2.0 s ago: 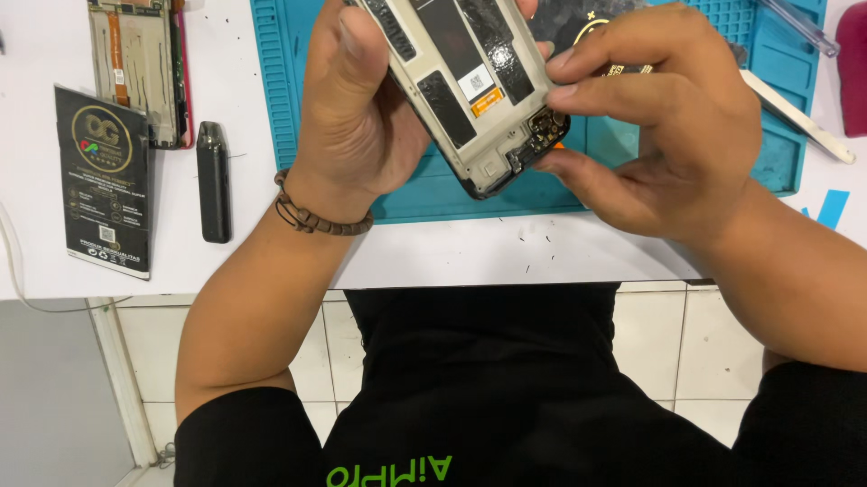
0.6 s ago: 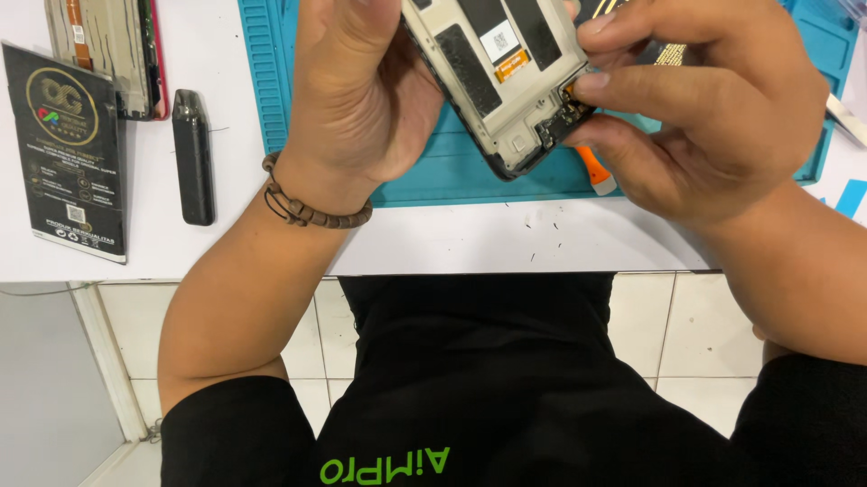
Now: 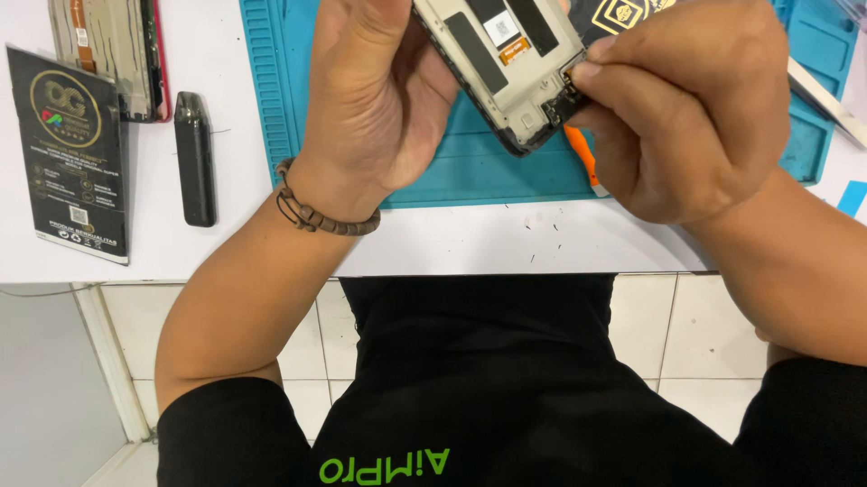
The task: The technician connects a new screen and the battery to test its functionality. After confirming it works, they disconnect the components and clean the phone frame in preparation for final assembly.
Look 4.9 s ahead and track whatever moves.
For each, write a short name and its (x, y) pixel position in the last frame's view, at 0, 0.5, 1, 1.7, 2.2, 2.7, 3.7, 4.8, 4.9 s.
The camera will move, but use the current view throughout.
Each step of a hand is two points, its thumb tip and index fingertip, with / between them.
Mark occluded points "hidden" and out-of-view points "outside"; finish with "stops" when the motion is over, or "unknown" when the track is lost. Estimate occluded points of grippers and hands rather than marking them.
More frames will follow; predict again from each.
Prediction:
opened black phone frame with flex cable: (504, 51) (510, 47) (509, 65) (512, 60) (508, 53) (508, 62) (508, 57) (499, 70) (498, 68)
left hand: outside (425, 1)/outside (419, 13)/outside (424, 16)/outside (419, 6)/outside (413, 8)/outside (402, 16)/outside (367, 9)/outside (368, 8)/outside
right hand: (599, 111)/(592, 77) (584, 122)/(586, 73) (580, 130)/(596, 67) (592, 109)/(589, 66) (577, 116)/(587, 54) (577, 124)/(589, 60) (584, 119)/(596, 64) (574, 146)/(600, 71) (571, 145)/(593, 64)

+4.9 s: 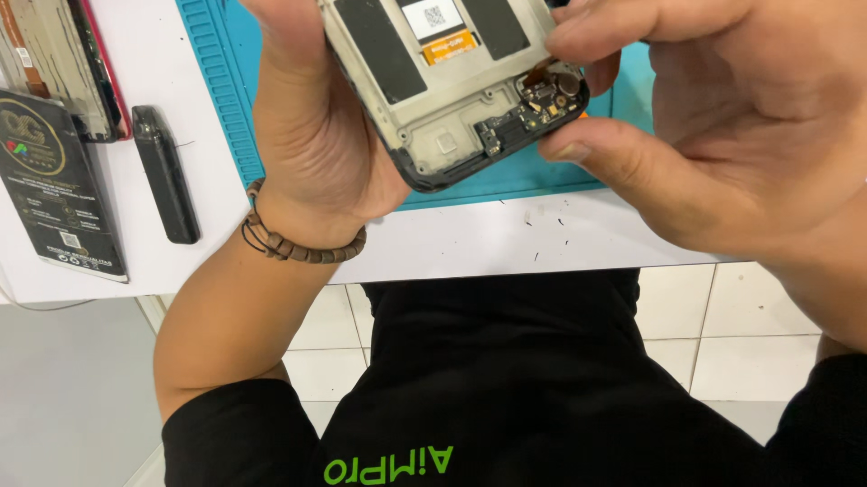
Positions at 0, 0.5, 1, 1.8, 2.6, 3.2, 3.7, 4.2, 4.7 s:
opened black phone frame with flex cable: (450, 65) (451, 68) (453, 73) (479, 74) (474, 78) (468, 69) (431, 53) (447, 61) (457, 59)
left hand: (272, 8)/outside (265, 8)/outside (270, 11)/outside (306, 36)/outside (316, 62)/(368, 40) (332, 49)/outside (312, 105)/outside (294, 76)/outside (280, 48)/outside
right hand: (557, 149)/(580, 43) (558, 152)/(581, 55) (564, 158)/(590, 76) (603, 130)/(617, 61) (593, 122)/(606, 64) (598, 116)/(584, 53) (587, 159)/(592, 78) (554, 199)/(603, 105) (551, 232)/(594, 132)

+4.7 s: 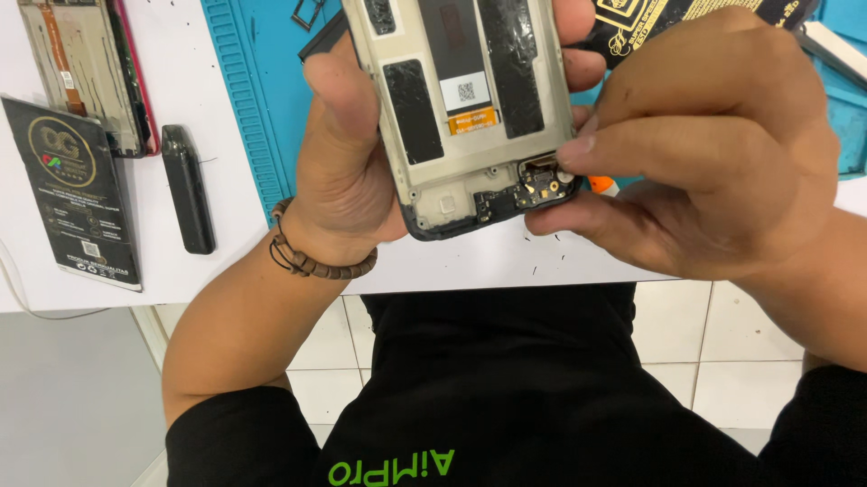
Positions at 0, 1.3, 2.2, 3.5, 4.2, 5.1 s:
opened black phone frame with flex cable: (465, 92) (479, 75) (482, 84) (482, 81) (478, 81) (486, 83)
left hand: (322, 82)/(501, 18) (345, 55)/(544, 40) (359, 52)/(523, 38) (358, 47)/(554, 35) (348, 53)/(554, 41) (354, 59)/(557, 32)
right hand: (545, 242)/(582, 154) (558, 237)/(576, 173) (578, 230)/(585, 163) (580, 202)/(584, 158) (580, 207)/(583, 147) (599, 197)/(597, 139)

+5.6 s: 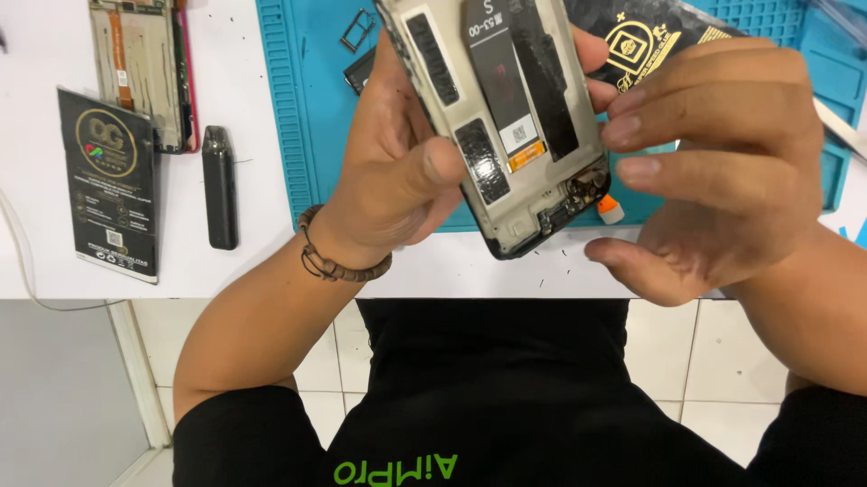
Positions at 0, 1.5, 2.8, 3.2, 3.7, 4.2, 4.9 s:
opened black phone frame with flex cable: (497, 97) (540, 112) (543, 129) (543, 132) (544, 142) (545, 155) (460, 37)
left hand: (455, 165)/(497, 33) (565, 217)/(572, 23) (555, 245)/(577, 36) (568, 252)/(577, 39) (572, 264)/(578, 63) (579, 275)/(579, 68) (440, 141)/outside
right hand: (599, 258)/(634, 171) (608, 166)/(632, 110) (587, 180)/(582, 136) (583, 186)/(583, 134) (585, 192)/(583, 142) (581, 198)/(580, 137) (620, 135)/outside

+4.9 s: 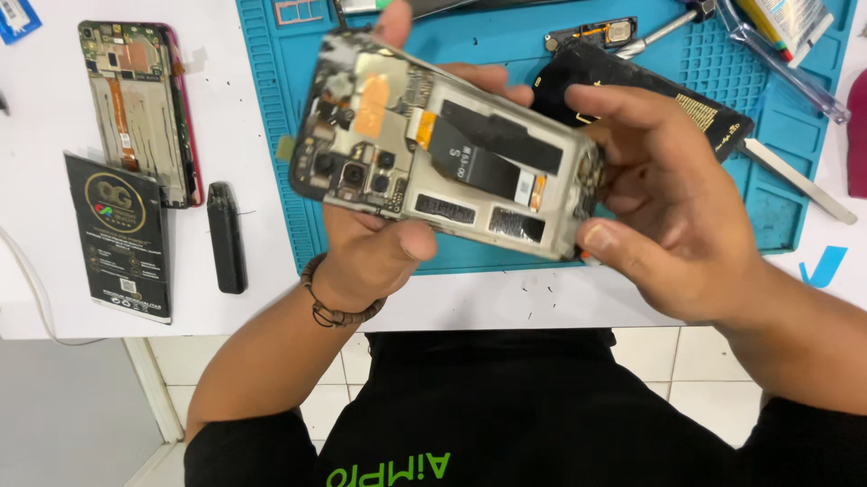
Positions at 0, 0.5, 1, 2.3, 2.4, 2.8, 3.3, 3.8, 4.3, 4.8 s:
opened black phone frame with flex cable: (447, 149) (566, 123) (581, 195) (545, 267) (544, 267) (543, 271) (543, 280) (544, 282) (544, 285) (536, 282)
left hand: (432, 248)/(411, 87) (460, 248)/(436, 122) (519, 233)/(528, 180) (524, 291)/(531, 247) (523, 292)/(530, 248) (520, 290)/(533, 251) (513, 300)/(535, 253) (511, 303)/(540, 257) (514, 303)/(539, 260) (511, 291)/(538, 261)
right hand: (591, 239)/(580, 107) (645, 143)/(752, 18) (616, 199)/(672, 139) (586, 273)/(600, 270) (583, 274)/(598, 272) (580, 287)/(594, 280) (587, 300)/(590, 294) (590, 301)/(585, 288) (590, 303)/(582, 280) (577, 312)/(580, 295)

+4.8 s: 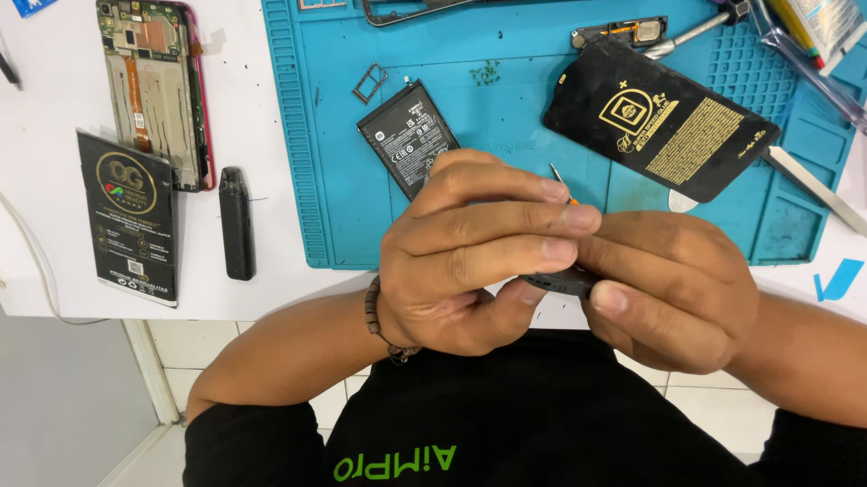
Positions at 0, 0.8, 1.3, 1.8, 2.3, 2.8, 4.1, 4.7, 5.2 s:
opened black phone frame with flex cable: (561, 281) (571, 250) (573, 258) (591, 264) (573, 261) (575, 221) (568, 215) (562, 214) (554, 215)
left hand: (538, 289)/(569, 260) (554, 278)/(574, 213) (543, 276)/(602, 148) (559, 330)/(623, 194) (531, 315)/(572, 178) (567, 317)/(540, 202) (562, 309)/(544, 195) (545, 303)/(538, 194) (530, 300)/(530, 192)
right hand: (597, 313)/(605, 297) (615, 256)/(628, 257) (624, 228)/(630, 171) (620, 234)/(695, 159) (683, 234)/(697, 152) (570, 347)/(575, 251) (558, 303)/(563, 242) (542, 298)/(559, 246) (547, 305)/(554, 240)

